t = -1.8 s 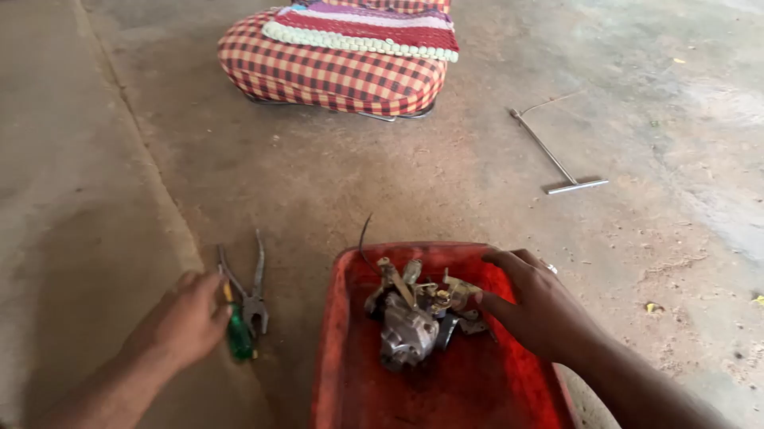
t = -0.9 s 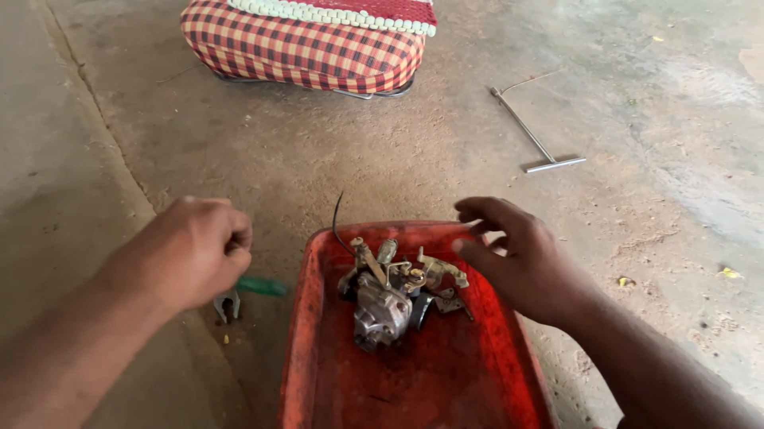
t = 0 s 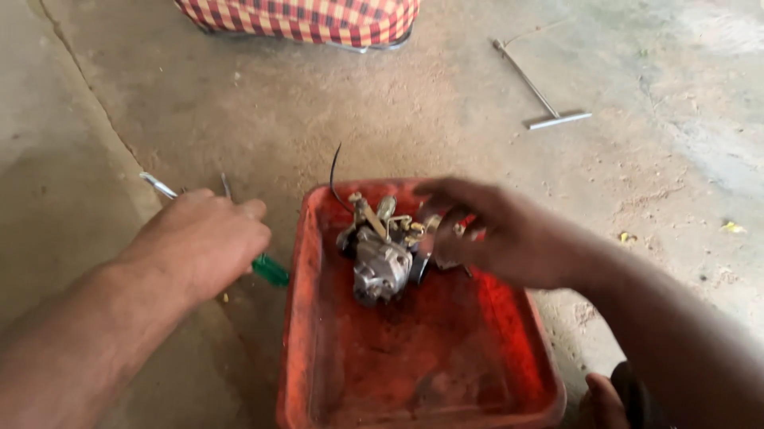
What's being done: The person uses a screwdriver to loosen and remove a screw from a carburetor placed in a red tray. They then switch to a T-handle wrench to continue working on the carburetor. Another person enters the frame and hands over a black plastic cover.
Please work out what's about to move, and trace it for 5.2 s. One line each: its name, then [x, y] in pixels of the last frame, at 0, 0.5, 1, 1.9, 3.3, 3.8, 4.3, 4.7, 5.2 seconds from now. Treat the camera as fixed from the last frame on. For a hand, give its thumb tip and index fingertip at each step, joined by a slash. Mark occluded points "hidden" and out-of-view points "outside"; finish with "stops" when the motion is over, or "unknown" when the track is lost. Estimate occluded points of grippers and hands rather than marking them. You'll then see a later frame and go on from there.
green-handled screwdriver with yellow shaft: [227, 236] [480, 256] [474, 316] [469, 309] [467, 301] [467, 303] [466, 303] [476, 294] [491, 287]
metal carburetor: [384, 255] [384, 255] [387, 274] [382, 270] [386, 265] stops
left hand: [240, 262]/[237, 257] [408, 236]/[411, 170] [405, 311]/[361, 231] [394, 301]/[384, 238] [401, 288]/[391, 238] [403, 285]/[393, 231] [405, 285]/[395, 229] [412, 275]/[394, 226] [412, 274]/[395, 224]
right hand: [428, 248]/[415, 196] [485, 286]/[479, 249] [480, 337]/[478, 305] [476, 323]/[467, 304] [476, 301]/[467, 304] [465, 310]/[460, 305] [460, 309]/[456, 322] [488, 286]/[482, 307] [503, 287]/[493, 289]

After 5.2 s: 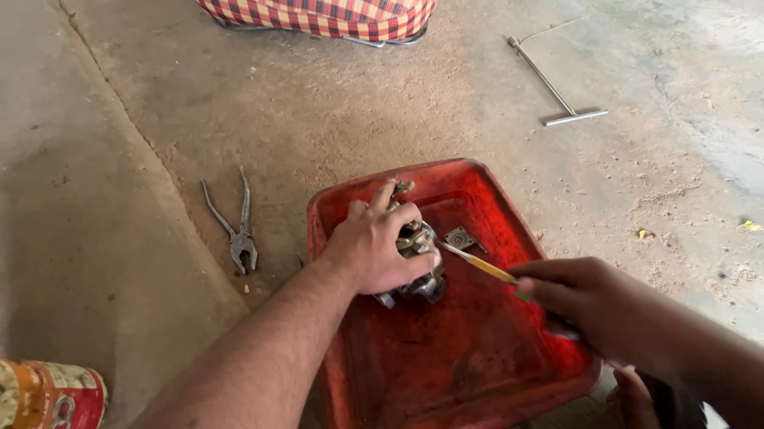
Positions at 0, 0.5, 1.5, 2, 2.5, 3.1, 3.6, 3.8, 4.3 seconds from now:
green-handled screwdriver with yellow shaft: [511, 280] [480, 305] [490, 315] [491, 314] [492, 320] [482, 319] [474, 315] [485, 312] [490, 303]
left hand: [432, 267]/[413, 218] [422, 221]/[413, 220] [442, 240]/[427, 224] [443, 240]/[430, 223] [442, 239]/[427, 225] [441, 239]/[427, 221] [444, 229]/[422, 218] [441, 226]/[418, 209] [417, 220]/[369, 192]
right hand: [524, 279]/[512, 282] [482, 311]/[470, 309] [499, 321]/[485, 320] [504, 316]/[492, 319] [515, 315]/[498, 323] [509, 315]/[502, 344] [490, 296]/[474, 321] [495, 299]/[480, 320] [508, 296]/[491, 321]

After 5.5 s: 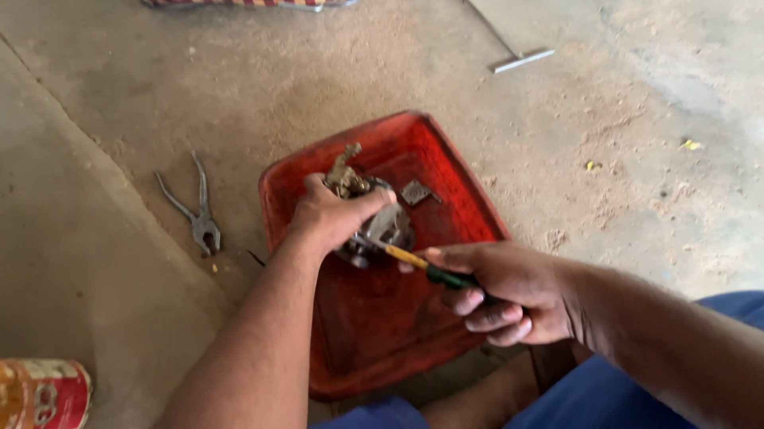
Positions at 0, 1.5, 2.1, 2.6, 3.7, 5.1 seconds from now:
green-handled screwdriver with yellow shaft: [427, 267] [423, 264] [440, 269] [440, 258] [446, 263] [437, 269]
left hand: [390, 204]/[321, 183] [385, 201]/[313, 186] [375, 200]/[309, 178] [370, 191]/[304, 189] [381, 190]/[322, 183] [401, 211]/[312, 172]
right hand: [436, 255]/[424, 279] [425, 261]/[418, 274] [441, 265]/[431, 267] [441, 254]/[432, 260] [443, 265]/[444, 279] [438, 264]/[434, 272]

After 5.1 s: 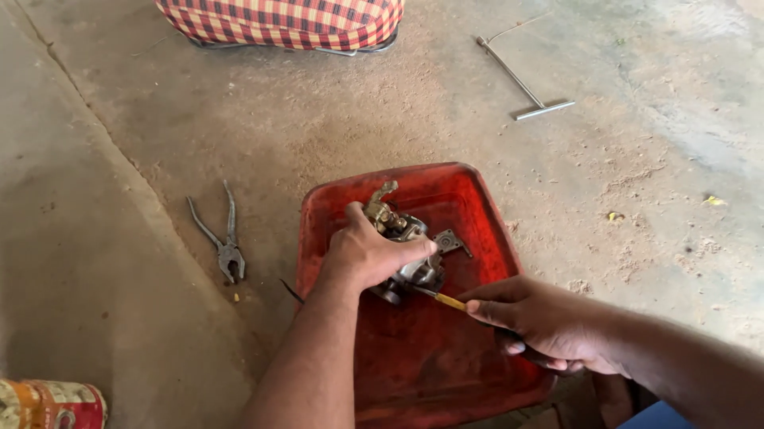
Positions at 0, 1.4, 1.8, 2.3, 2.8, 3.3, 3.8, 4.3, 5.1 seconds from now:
green-handled screwdriver with yellow shaft: [467, 307] [469, 297] [494, 291] [488, 288] [489, 288] [486, 289] [482, 290] [502, 283] [479, 291]
left hand: [433, 248]/[345, 203] [415, 239]/[336, 212] [406, 228]/[335, 217] [407, 228]/[341, 220] [410, 229]/[334, 217] [409, 227]/[341, 221] [411, 228]/[338, 218] [407, 221]/[333, 219] [406, 227]/[341, 224]
right hand: [470, 304]/[463, 310] [462, 314]/[467, 310] [488, 308]/[472, 294] [482, 302]/[465, 285] [480, 302]/[465, 284] [485, 300]/[465, 283] [474, 305]/[459, 293] [514, 289]/[494, 281] [481, 295]/[481, 309]

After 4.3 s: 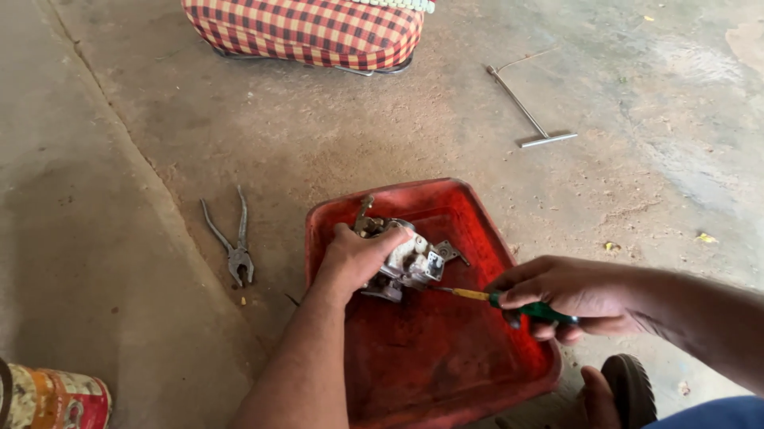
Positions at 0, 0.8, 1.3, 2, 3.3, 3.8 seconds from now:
green-handled screwdriver with yellow shaft: [494, 299] [472, 305] [471, 295] [473, 293] [462, 336] [462, 336]
metal carburetor: [398, 256] [391, 259] [392, 256] [392, 259] [427, 290] [426, 296]
left hand: [407, 235]/[335, 229] [406, 241]/[342, 234] [405, 236]/[334, 230] [405, 233]/[346, 237] [413, 259]/[383, 284] [387, 278]/[334, 229]
right hand: [505, 304]/[486, 297] [473, 309]/[473, 323] [479, 294]/[470, 301] [469, 299]/[466, 300] [462, 306]/[457, 270] [464, 319]/[454, 277]

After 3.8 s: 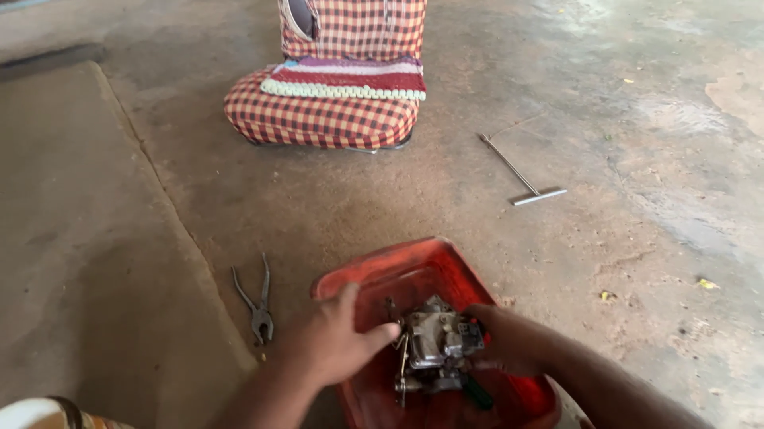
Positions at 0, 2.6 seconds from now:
metal carburetor: [434, 344] [377, 325]
T-handle wrench: [516, 172] [505, 216]
left hand: [393, 329]/[348, 286] [352, 320]/[349, 296]
right hand: [470, 367]/[461, 326] [506, 259]/[501, 259]

